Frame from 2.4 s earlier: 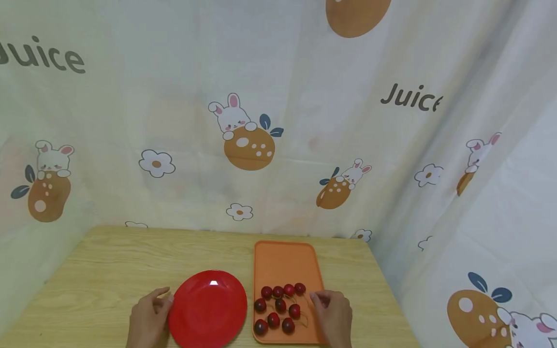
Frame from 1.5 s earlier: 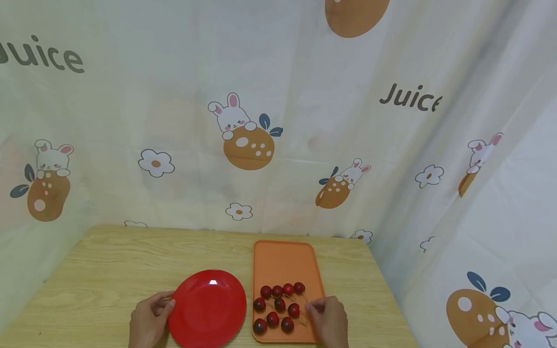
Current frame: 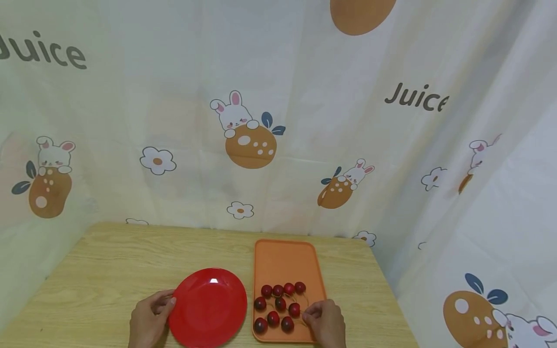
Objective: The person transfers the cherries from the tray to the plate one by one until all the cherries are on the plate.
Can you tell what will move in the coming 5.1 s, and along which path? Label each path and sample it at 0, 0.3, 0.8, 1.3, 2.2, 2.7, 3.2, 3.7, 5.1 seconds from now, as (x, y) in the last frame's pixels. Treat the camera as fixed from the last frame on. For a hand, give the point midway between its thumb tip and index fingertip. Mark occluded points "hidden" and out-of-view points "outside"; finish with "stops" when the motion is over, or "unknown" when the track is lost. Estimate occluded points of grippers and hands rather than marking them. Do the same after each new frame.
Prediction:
pair of red cherries: (291, 317) (291, 317) (290, 317) (291, 315) (290, 311) (289, 308) (286, 306) (284, 305) (275, 303)
right hand: (313, 311) (313, 310) (314, 308) (315, 304) (313, 301) (313, 299) (312, 298) (308, 297) (300, 295)

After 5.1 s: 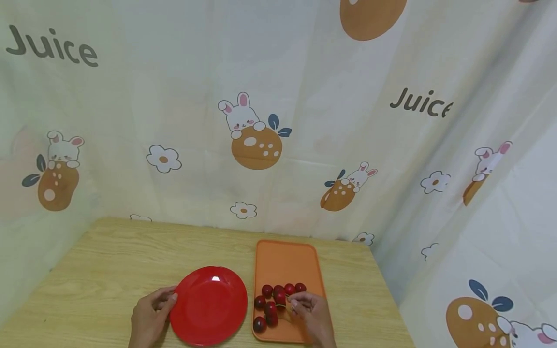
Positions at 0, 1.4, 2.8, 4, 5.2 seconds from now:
pair of red cherries: (275, 303) (262, 301) (250, 301) (242, 298) (230, 294)
right hand: (300, 296) (287, 295) (275, 294) (268, 291) (255, 287)

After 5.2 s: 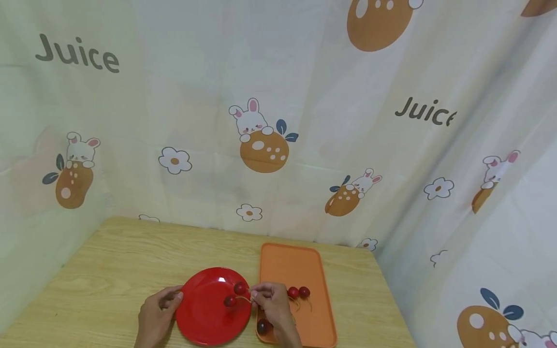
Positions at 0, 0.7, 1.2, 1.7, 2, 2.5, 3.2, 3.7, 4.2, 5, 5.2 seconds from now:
pair of red cherries: (235, 295) (226, 293) (219, 290) (214, 288) (212, 289) (208, 289) (203, 290) (202, 292) stops
right hand: (260, 288) (252, 285) (245, 282) (240, 281) (239, 281) (234, 282) (230, 282) (228, 283) stops

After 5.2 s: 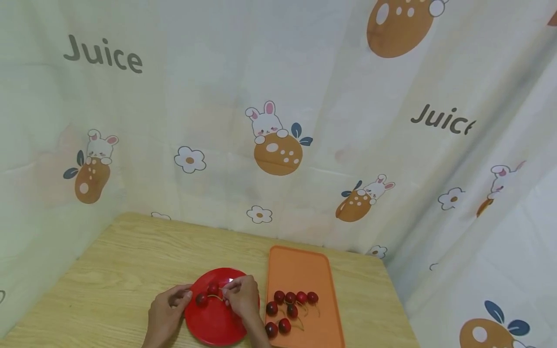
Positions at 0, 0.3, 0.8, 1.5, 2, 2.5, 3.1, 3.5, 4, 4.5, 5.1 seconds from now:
right hand: (235, 287) (234, 287) (234, 287) (237, 283) (244, 279) (260, 277) (291, 279) (307, 285) (314, 296) (316, 311) (313, 321)

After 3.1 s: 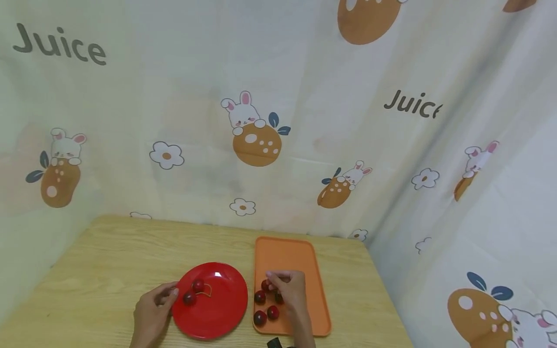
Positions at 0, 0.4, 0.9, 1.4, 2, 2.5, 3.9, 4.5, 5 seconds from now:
right hand: (276, 269) (292, 274) (300, 283) (302, 298) (299, 307) (297, 306) (298, 295) (298, 292) (300, 291)

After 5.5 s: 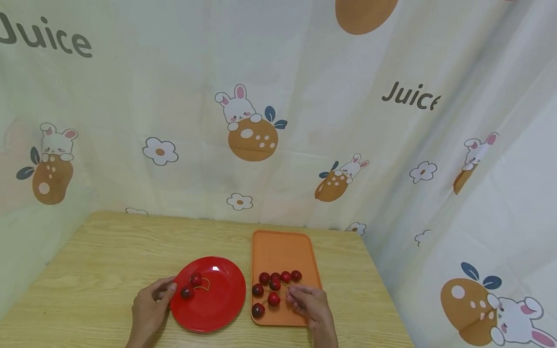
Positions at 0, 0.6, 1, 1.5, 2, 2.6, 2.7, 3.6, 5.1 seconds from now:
pair of red cherries: (274, 292) (272, 290) (269, 289) (265, 288) (261, 287) (256, 288) (255, 287) (242, 289) (218, 295)
right hand: (297, 284) (294, 284) (292, 283) (288, 283) (285, 283) (281, 282) (279, 281) (266, 282) (245, 284)

